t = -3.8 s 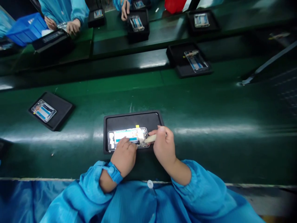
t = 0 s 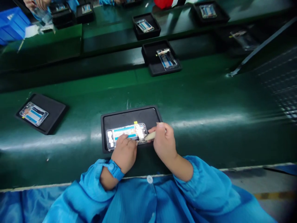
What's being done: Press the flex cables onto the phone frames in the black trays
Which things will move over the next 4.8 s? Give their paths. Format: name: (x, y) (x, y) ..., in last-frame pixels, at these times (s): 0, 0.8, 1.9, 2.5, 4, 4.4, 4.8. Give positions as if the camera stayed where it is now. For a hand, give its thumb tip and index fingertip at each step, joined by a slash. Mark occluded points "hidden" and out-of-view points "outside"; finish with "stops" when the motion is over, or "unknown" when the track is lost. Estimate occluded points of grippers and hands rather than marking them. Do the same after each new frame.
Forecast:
cream pointed pressing tool: (150, 136) (149, 136) (141, 129) stops
left hand: (136, 144)/(137, 144) (133, 133)/(134, 132) (131, 135)/(135, 132) (132, 135)/(134, 132) (131, 133)/(134, 131) stops
right hand: (157, 124)/(151, 130) (155, 124)/(151, 126) (144, 123)/(144, 120) (144, 122)/(143, 121) (145, 118)/(141, 123) (141, 121)/(137, 124) (140, 119)/(138, 126)

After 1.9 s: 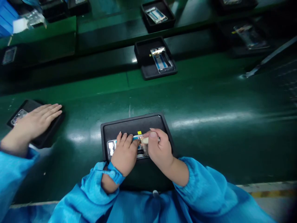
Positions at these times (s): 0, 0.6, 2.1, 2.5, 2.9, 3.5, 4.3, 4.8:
cream pointed pressing tool: (145, 141) (145, 140) (145, 139) (142, 142) (143, 141) (145, 137) (164, 124) hidden
black tray with phone frame: (136, 136) (136, 136) (136, 136) (136, 136) (136, 136) (137, 138) (80, 123) (41, 129)
black tray with phone frame: (155, 58) (155, 58) (155, 58) (155, 58) (155, 58) (155, 58) (155, 58) (120, 61)
left hand: (135, 145)/(138, 141) (135, 145)/(137, 140) (135, 142)/(137, 139) (134, 142)/(137, 140) (133, 141)/(135, 141) (120, 139)/(121, 135) (81, 146)/(81, 150) (115, 135)/(116, 132)
right hand: (149, 134)/(149, 130) (150, 133)/(148, 130) (150, 129)/(145, 133) (146, 134)/(141, 135) (146, 131)/(142, 138) (154, 122)/(148, 129) (171, 106)/(167, 111) (141, 82)/(143, 79)

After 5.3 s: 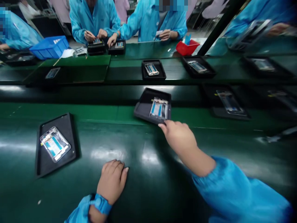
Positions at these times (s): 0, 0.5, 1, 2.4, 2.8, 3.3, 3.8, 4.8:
cream pointed pressing tool: hidden hidden hidden (183, 220) (182, 214) (180, 215) (180, 220) (180, 207)
black tray with phone frame: (154, 107) (161, 217) (158, 211) (160, 202) stops
left hand: (126, 169)/(125, 165) (123, 187)/(121, 179) (122, 176)/(124, 170) (161, 209)/(162, 208) (160, 208)/(162, 205) (159, 208)/(161, 204) (158, 208)/(162, 204) (162, 208)/(162, 207)
right hand: (161, 128)/(166, 129) (149, 204)/(146, 185) (147, 180)/(152, 174) (176, 192)/(170, 182) (195, 207)/(190, 193) (187, 210)/(183, 201) (185, 216)/(175, 208) (195, 198)/(184, 190)

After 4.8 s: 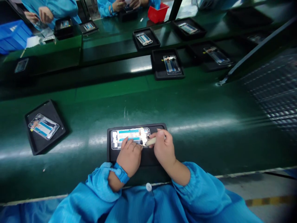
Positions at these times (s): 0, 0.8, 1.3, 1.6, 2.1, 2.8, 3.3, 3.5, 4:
cream pointed pressing tool: (151, 142) (151, 141) (150, 141) (146, 133) (146, 131) (143, 132) (143, 132) (143, 131) (146, 131)
left hand: (140, 148)/(141, 148) (138, 136)/(139, 133) (136, 136)/(136, 136) (137, 136)/(139, 133) stops
right hand: (159, 131)/(154, 132) (157, 130)/(152, 131) (156, 129)/(151, 131) (151, 123)/(148, 123) (150, 124)/(148, 122) (146, 125)/(144, 123) (147, 124)/(145, 123) (147, 124)/(146, 123) (143, 126)/(139, 126)

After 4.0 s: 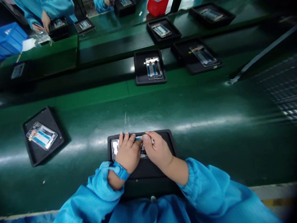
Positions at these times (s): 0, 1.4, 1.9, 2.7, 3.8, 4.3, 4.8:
cream pointed pressing tool: (149, 141) (147, 141) (144, 144) (146, 140) (154, 139) (155, 124) hidden
black tray with phone frame: (142, 154) (142, 154) (142, 154) (142, 154) hidden (54, 133) (42, 134)
black tray with phone frame: (150, 67) (150, 67) (150, 67) (150, 67) (150, 67) (150, 67) (113, 78)
right hand: (145, 136)/(142, 135) (151, 133)/(150, 129) (139, 138)/(137, 140) (150, 132)/(147, 133) (157, 124)/(158, 127) (154, 109)/(155, 110) (129, 93)/(134, 89)

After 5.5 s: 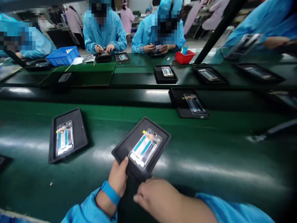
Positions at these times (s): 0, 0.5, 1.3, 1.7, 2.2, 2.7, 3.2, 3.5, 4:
cream pointed pressing tool: hidden hidden hidden (171, 198) (175, 198) (175, 202) (168, 190) (165, 188) (166, 185)
black tray with phone frame: (142, 149) (145, 190) (146, 186) stops
left hand: (126, 156)/(126, 152) (118, 177)/(115, 172) (147, 200)/(150, 192) (154, 199)/(156, 197) (155, 193)/(155, 192) (152, 192)/(155, 191) (153, 184)/(154, 184) (153, 174)/(156, 170) (150, 175)/(150, 174)
right hand: (139, 189)/(143, 189) (144, 169)/(148, 167) (159, 204)/(152, 203) (162, 194)/(158, 187) (185, 194)/(183, 183) (172, 193)/(165, 190) (178, 181)/(173, 173) (173, 178)/(169, 171) (176, 173)/(169, 167)

